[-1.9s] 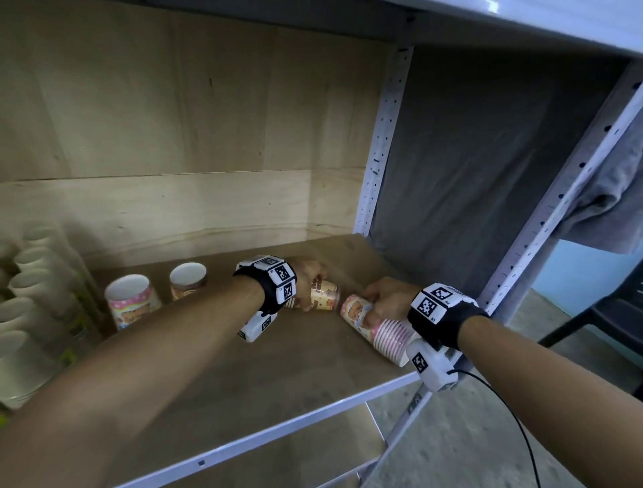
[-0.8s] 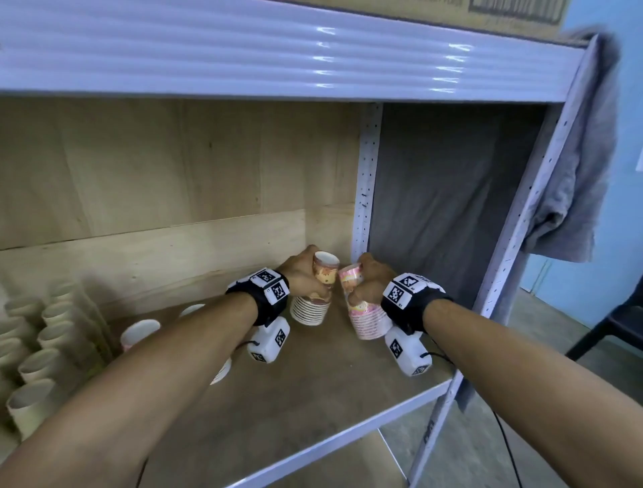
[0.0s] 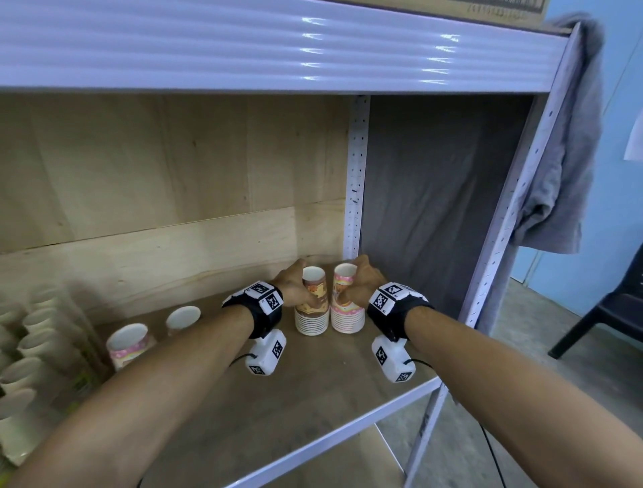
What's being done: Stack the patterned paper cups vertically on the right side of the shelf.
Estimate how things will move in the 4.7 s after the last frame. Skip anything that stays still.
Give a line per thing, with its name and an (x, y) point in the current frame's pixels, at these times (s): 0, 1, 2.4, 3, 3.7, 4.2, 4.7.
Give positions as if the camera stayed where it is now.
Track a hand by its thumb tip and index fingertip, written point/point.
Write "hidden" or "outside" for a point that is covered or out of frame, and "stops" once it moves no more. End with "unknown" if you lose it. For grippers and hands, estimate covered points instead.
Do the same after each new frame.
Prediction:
brown patterned paper cup stack: (312, 302) (305, 286) (270, 246) (274, 258) stops
pink patterned paper cup stack: (347, 300) (340, 287) (295, 248) (302, 246) stops
pink patterned paper cup stack: (131, 347) (131, 347) (131, 347) (131, 347) (131, 347) (152, 373) (162, 357)
brown patterned paper cup stack: (184, 321) (184, 321) (184, 321) (184, 321) (184, 321) (209, 352) (217, 340)
left hand: (320, 304)/(309, 274) (311, 270)/(308, 263) (270, 252)/(271, 242) (228, 251)/(228, 232) (144, 329)/(144, 311) (141, 337)/(142, 310) (153, 325)/(153, 303)
right hand: (340, 300)/(354, 270) (332, 267)/(340, 261) (290, 243)/(284, 242) (250, 248)/(247, 234) (176, 337)/(169, 316) (181, 339)/(162, 319) (201, 326)/(182, 306)

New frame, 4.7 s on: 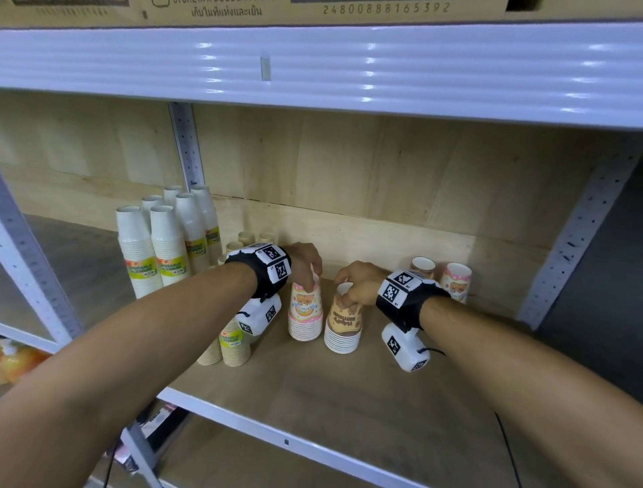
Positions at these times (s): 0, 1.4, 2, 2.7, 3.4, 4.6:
pink patterned paper cup stack: (305, 310) (438, 287) (435, 294) (447, 291) (464, 313) (459, 309)
brown patterned paper cup stack: (344, 320) (420, 348) (422, 348) (426, 348) (417, 317) (425, 300)
left hand: (311, 285)/(318, 270) (442, 293)/(456, 288) (429, 294)/(438, 285) (437, 339)/(444, 321) (426, 308)/(424, 290) (430, 298)/(425, 286)
right hand: (341, 305)/(335, 282) (420, 331)/(424, 313) (451, 310)/(449, 293) (436, 296)/(436, 295) (456, 306)/(458, 286) (451, 307)/(455, 289)

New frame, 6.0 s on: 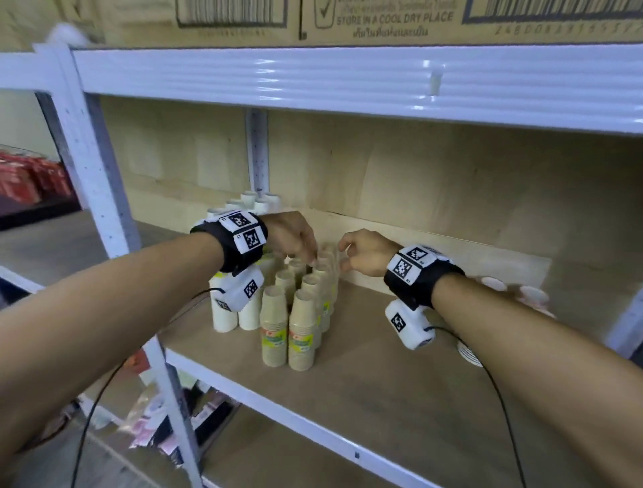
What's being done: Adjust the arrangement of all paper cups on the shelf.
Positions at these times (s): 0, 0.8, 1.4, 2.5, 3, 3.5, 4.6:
beige paper cup stack: (273, 327) (271, 331) (272, 335) (372, 287) (386, 270) (388, 273) hidden
beige paper cup stack: (301, 331) (298, 335) (301, 340) (406, 297) (411, 276) (409, 276) (399, 258)
left hand: (313, 263)/(313, 257) (280, 301)/(283, 291) (286, 300)/(288, 292) (380, 265)/(385, 258) (390, 250)/(393, 244) (398, 246)/(399, 245) (332, 237)/(338, 230)
right hand: (338, 267)/(336, 253) (290, 303)/(290, 288) (296, 306)/(298, 297) (413, 273)/(410, 262) (417, 261)/(416, 259) (411, 251)/(409, 251) (341, 247)/(340, 238)

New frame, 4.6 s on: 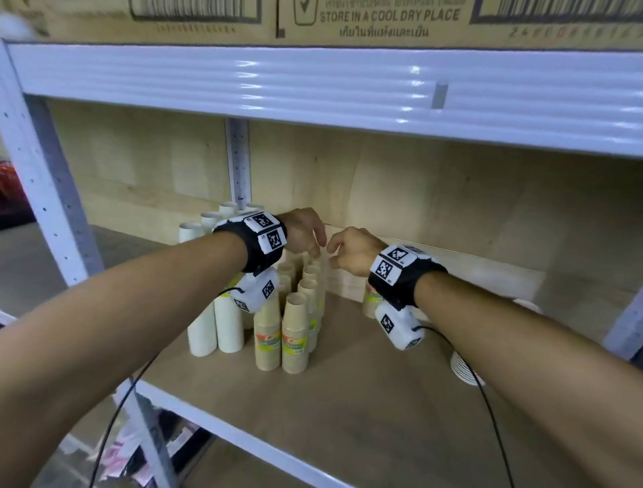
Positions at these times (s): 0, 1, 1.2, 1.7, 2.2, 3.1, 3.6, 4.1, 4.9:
beige paper cup stack: (267, 335) (259, 340) (260, 340) (305, 334) (362, 298) (376, 286) stops
beige paper cup stack: (294, 335) (289, 342) (288, 342) (335, 345) (400, 316) (420, 282) (419, 276) (406, 287) (406, 287)
beige paper cup stack: (282, 288) (282, 288) (282, 288) (282, 288) (282, 288) (282, 288) (282, 288) (282, 288) (276, 316)
beige paper cup stack: (308, 307) (308, 307) (308, 307) (308, 307) (308, 307) (308, 307) (308, 307) (308, 307) (298, 321)
left hand: (318, 253)/(324, 245) (274, 306)/(281, 294) (274, 306)/(281, 296) (321, 296)/(327, 287) (370, 277)/(376, 269) (381, 278)/(386, 271) (382, 275)/(386, 270) (369, 267)/(372, 255) (287, 280)/(295, 272)
right hand: (328, 263)/(327, 253) (286, 311)/(293, 298) (287, 313)/(294, 300) (339, 304)/(340, 295) (407, 294)/(410, 286) (426, 276)/(428, 270) (431, 270)/(431, 269) (403, 254)/(406, 246) (296, 292)/(305, 286)

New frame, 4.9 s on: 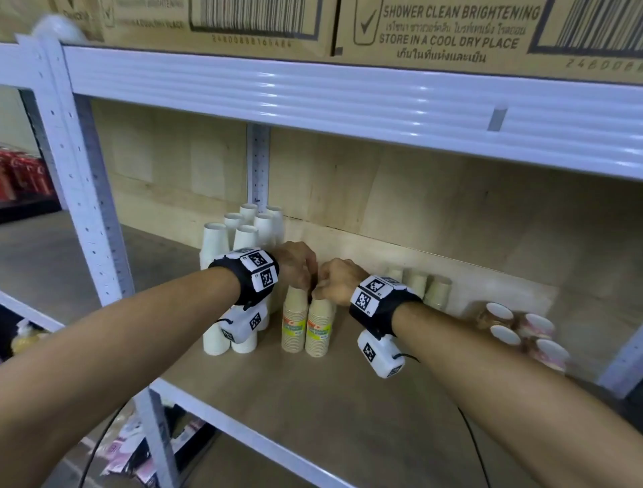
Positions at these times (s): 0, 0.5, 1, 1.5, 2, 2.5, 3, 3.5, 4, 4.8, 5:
beige paper cup stack: (294, 319) (293, 322) (308, 323) (377, 324) (421, 314) (421, 306) (425, 302) (418, 286) stops
beige paper cup stack: (320, 325) (318, 325) (336, 329) (406, 333) (450, 325) (450, 308) (455, 301) (444, 297) stops
beige paper cup stack: hidden hidden hidden hidden (325, 328) (325, 328) (325, 328) (325, 328) (325, 328) (300, 307) (302, 308)
left hand: (306, 284)/(313, 276) (298, 294)/(307, 288) (319, 290)/(326, 281) (386, 291)/(390, 280) (426, 295)/(430, 287) (422, 292)/(424, 289) (421, 291)/(421, 288) (391, 264)/(393, 248) (320, 259)/(323, 246) (310, 276)/(310, 274) (313, 280)/(312, 274)
right hand: (315, 296)/(323, 291) (318, 295)/(323, 292) (334, 295)/(336, 285) (400, 301)/(402, 292) (443, 304)/(444, 299) (437, 300)/(437, 296) (435, 300)/(433, 295) (404, 269)/(406, 257) (334, 268)/(336, 262) (321, 282)/(321, 276) (327, 286)/(326, 282)

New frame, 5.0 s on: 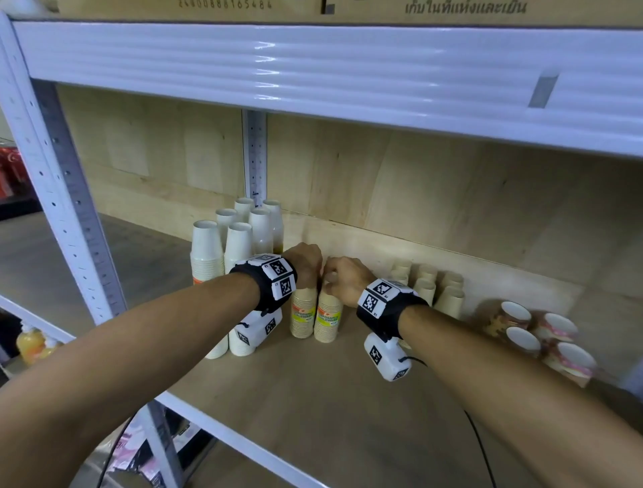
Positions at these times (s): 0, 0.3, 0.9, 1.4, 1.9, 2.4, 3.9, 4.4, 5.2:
beige paper cup stack: (303, 309) (320, 313) (377, 326) (388, 328) stops
beige paper cup stack: (329, 313) (346, 320) (408, 338) (416, 340) (417, 337) (409, 349) (409, 349) (409, 349) hidden
beige paper cup stack: (310, 261) (310, 261) (310, 261) (310, 261) (310, 261) (310, 261) (308, 297) (338, 328) (411, 356)
beige paper cup stack: (333, 261) (333, 261) (333, 261) (333, 261) (333, 261) (333, 261) (333, 301) (368, 338) (455, 368)
left hand: (314, 280)/(313, 273) (332, 283)/(335, 273) (392, 300)/(396, 285) (403, 305)/(407, 294) (407, 291)/(409, 281) (358, 241)/(358, 229) (320, 265)/(324, 255) (351, 297)/(356, 287) (425, 331)/(432, 321)
right hand: (328, 286)/(327, 281) (346, 289)/(343, 278) (410, 303)/(408, 297) (418, 312)/(417, 307) (420, 297)/(418, 286) (372, 250)/(375, 228) (331, 275)/(333, 266) (363, 301)/(370, 284) (461, 331)/(459, 317)

